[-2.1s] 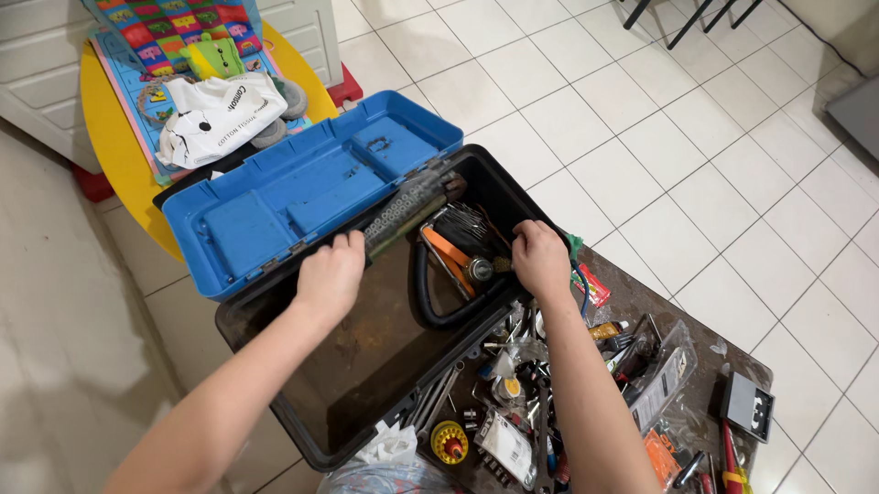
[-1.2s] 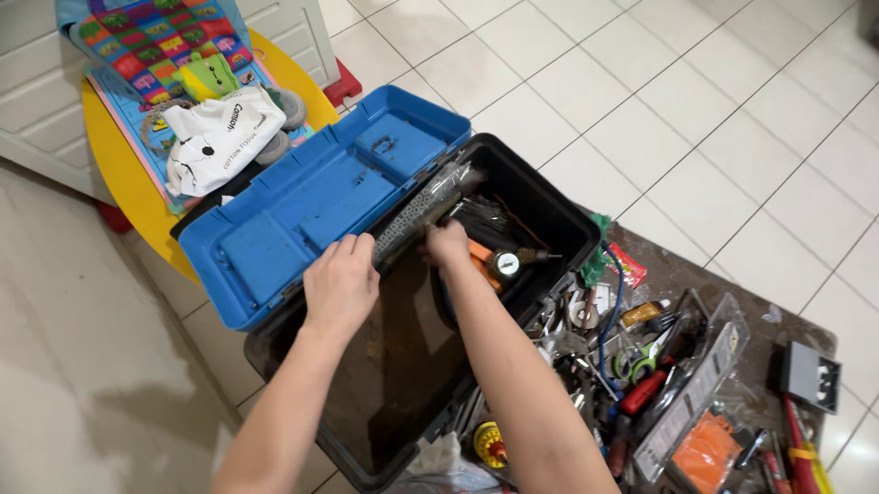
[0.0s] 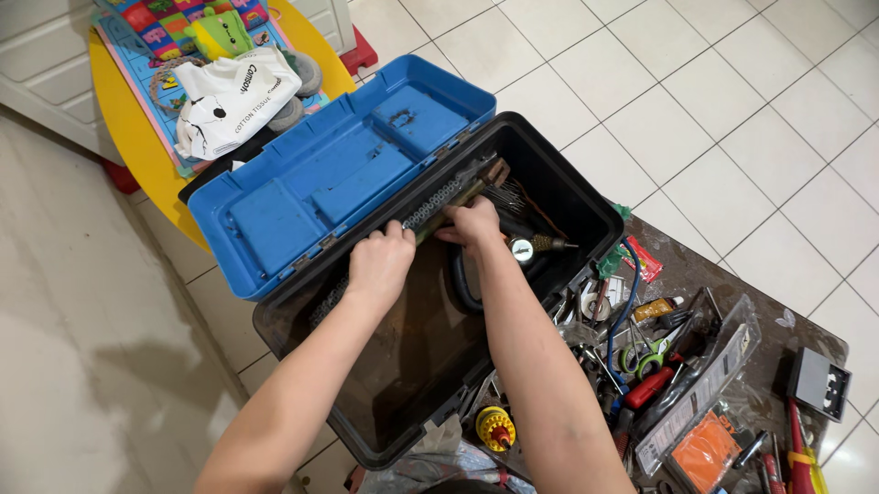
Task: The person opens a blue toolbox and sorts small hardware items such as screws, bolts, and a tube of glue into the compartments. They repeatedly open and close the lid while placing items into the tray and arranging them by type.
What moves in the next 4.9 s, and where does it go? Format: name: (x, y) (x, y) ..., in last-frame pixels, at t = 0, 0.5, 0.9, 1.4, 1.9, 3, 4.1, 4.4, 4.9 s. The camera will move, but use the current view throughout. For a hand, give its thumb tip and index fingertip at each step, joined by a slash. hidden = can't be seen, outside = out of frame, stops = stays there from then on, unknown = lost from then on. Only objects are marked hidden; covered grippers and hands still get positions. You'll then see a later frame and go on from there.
metal chain in clear plastic sleeve: (412, 221) (389, 242) (387, 239) (394, 238) (396, 235) (398, 257) stops
blue and yellow glue tube in clear wrapper: hidden hidden hidden hidden hidden hidden (631, 431) (617, 419) (609, 427)
left hand: (392, 250)/(395, 243) (351, 267)/(355, 268) (353, 284)/(357, 285) (381, 277)/(384, 260) (378, 278)/(390, 246) (456, 306)/(461, 268) (610, 439)/(610, 424) (630, 453)/(619, 413) (597, 432)/(606, 409)
right hand: (445, 205)/(449, 200) (449, 205)/(452, 204) (443, 206)/(448, 200) (438, 205)/(447, 209) (449, 200)/(463, 200) (625, 375)/(618, 355) (611, 437)/(625, 400) (620, 423)/(615, 417) (607, 446)/(615, 418)

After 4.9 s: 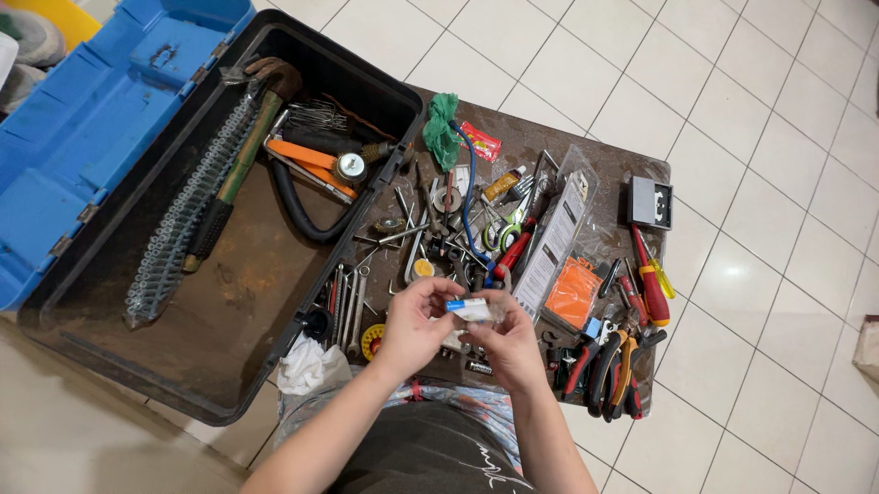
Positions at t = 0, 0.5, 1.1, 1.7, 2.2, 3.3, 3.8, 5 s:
blue toolbox lid: (100, 137) (100, 137) (100, 137) (100, 137) (131, 147) (32, 168) (95, 231) (234, 203)
blue and yellow glue tube in clear wrapper: (470, 307) (474, 328) (470, 325) (412, 308) (409, 295) (481, 271) (475, 246) (354, 207)
left hand: (458, 316)/(461, 292) (464, 340)/(468, 319) (458, 339)/(461, 311) (366, 361)/(375, 340) outside/(9, 223) outside outside (171, 368)/(96, 350)
right hand: (472, 324)/(478, 298) (480, 343)/(485, 321) (475, 332)/(495, 291) (437, 310)/(434, 289) (420, 304)/(417, 280) (487, 279)/(488, 265) (486, 256)/(484, 232) (374, 222)/(368, 192)

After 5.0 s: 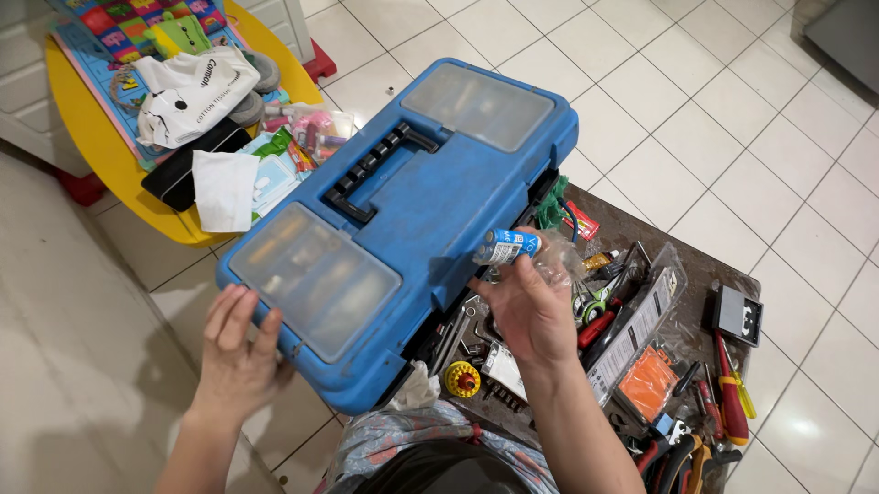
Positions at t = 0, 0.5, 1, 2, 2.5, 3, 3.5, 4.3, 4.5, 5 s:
blue and yellow glue tube in clear wrapper: (510, 246) (497, 265) (556, 285) (413, 211) (422, 210) stops
translucent hinged compartment cover: (315, 280) (315, 280) (315, 280) (315, 280) (315, 280) (322, 287) (335, 283) (338, 284) (301, 292) (234, 372)
left hand: (302, 341)/(279, 306) (368, 428)/(331, 341) (365, 226)/(356, 212) (356, 253)/(374, 240) (392, 247)/(370, 249) (403, 242)/(376, 248) (392, 259)/(372, 256) (407, 238)/(377, 246) (367, 257)/(329, 266) (224, 364)/(195, 383)
right hand: (526, 261)/(522, 237) (507, 277)/(506, 260) (568, 299)/(577, 283) (421, 216)/(423, 193) (428, 214)/(432, 195) stops

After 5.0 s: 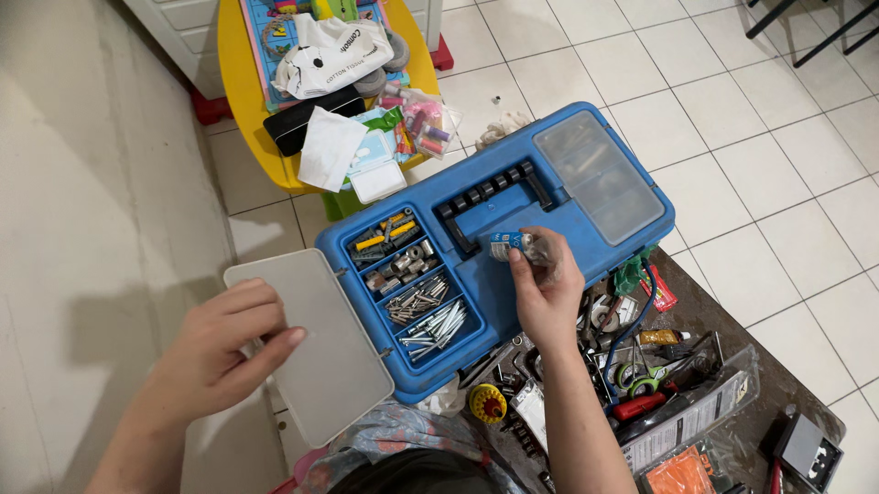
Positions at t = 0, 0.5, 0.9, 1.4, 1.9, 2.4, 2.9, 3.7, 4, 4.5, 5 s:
blue and yellow glue tube in clear wrapper: (510, 244) (486, 262) (488, 263) (437, 282) (441, 292) (440, 291) (442, 287) (448, 281) (442, 282) (443, 291) (459, 291)
left hand: (304, 332)/(275, 340) (440, 266)/(448, 239) (478, 293)/(489, 245) (413, 287)/(431, 269) (426, 271)/(441, 271) (430, 284)/(436, 269) (421, 289)/(444, 258) (435, 296)/(439, 269) (428, 298)/(428, 269) (424, 304)/(432, 286) (448, 307)/(446, 275)
right hand: (514, 250)/(525, 233) (492, 276)/(499, 247) (500, 274)/(514, 238) (507, 265)/(517, 234) (503, 267)/(502, 251) (479, 294)/(477, 273) (466, 305)/(459, 288) (492, 275)/(503, 266) (482, 294)/(471, 274) (455, 301)/(458, 277) (457, 314)/(480, 264)

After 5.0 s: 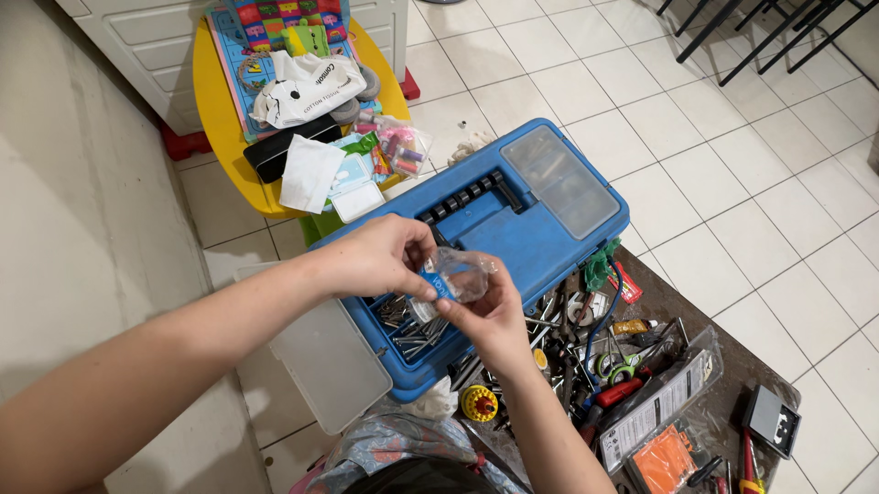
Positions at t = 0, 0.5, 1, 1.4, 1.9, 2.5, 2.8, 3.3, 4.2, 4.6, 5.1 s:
blue and yellow glue tube in clear wrapper: (441, 284) (446, 288) (455, 292) (466, 301) (453, 300) (441, 308) (451, 290) (456, 256) (449, 286) (450, 273) (451, 270)
left hand: (433, 298)/(428, 270) (439, 279)/(426, 263) (420, 276)/(447, 214) (438, 310)/(433, 300) (456, 282)/(441, 278) (448, 290)/(442, 281) (447, 258)/(449, 240) (455, 307)/(459, 289) (443, 304)/(448, 278) (447, 288)/(459, 244) (432, 278)/(442, 261)
right hand: (441, 305)/(459, 259) (453, 310)/(462, 271) (452, 309)/(458, 292) (465, 309)/(474, 294) (465, 304)/(479, 297) (455, 314)/(462, 290) (451, 300)/(458, 281) (468, 291)/(460, 278) (459, 306)/(469, 266) (466, 287)/(461, 266) (463, 273)/(447, 257)

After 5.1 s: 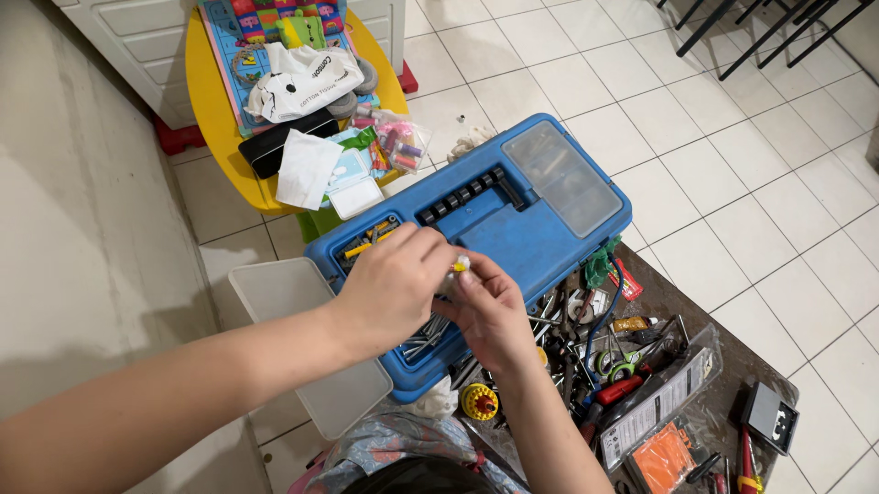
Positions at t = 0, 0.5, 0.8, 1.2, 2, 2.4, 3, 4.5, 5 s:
blue and yellow glue tube in clear wrapper: (456, 269) (443, 286) (438, 288) (429, 275) (425, 292) (423, 301) (403, 312) stops
left hand: (437, 278)/(447, 260) (440, 298)/(436, 272) (425, 307)/(427, 279) (425, 296)/(424, 264) (434, 291)/(442, 280) (405, 294)/(422, 296) (412, 228)/(425, 211) (547, 442)/(559, 402) (570, 451)/(576, 443)
right hand: (467, 273)/(451, 255) (452, 288)/(443, 268) (438, 295)/(456, 280) (441, 296)/(443, 288) (464, 294)/(457, 281) (445, 304)/(439, 294) (438, 309)/(426, 295) (513, 429)/(521, 399) outside

